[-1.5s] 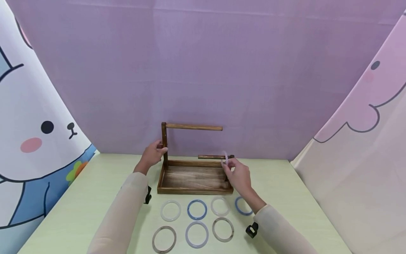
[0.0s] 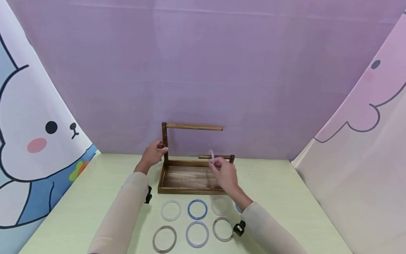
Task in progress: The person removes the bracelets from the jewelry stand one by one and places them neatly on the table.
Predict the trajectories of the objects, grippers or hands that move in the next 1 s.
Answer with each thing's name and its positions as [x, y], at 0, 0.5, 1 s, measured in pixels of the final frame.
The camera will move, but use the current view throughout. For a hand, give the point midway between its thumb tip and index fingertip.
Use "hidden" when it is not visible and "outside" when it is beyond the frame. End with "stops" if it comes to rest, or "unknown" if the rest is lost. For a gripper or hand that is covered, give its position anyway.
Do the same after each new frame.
pale pink translucent bangle: [212, 157] [205, 159] [201, 159]
right hand: [209, 165] [202, 165] [197, 166]

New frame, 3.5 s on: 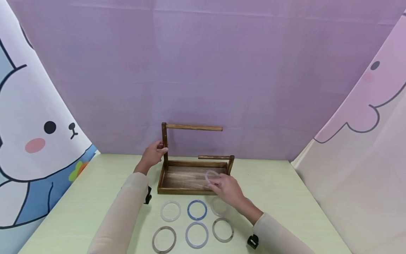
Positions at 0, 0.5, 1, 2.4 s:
pale pink translucent bangle: [212, 178] [220, 187] [224, 196] [245, 228]
right hand: [206, 184] [214, 194] [220, 205] [244, 240]

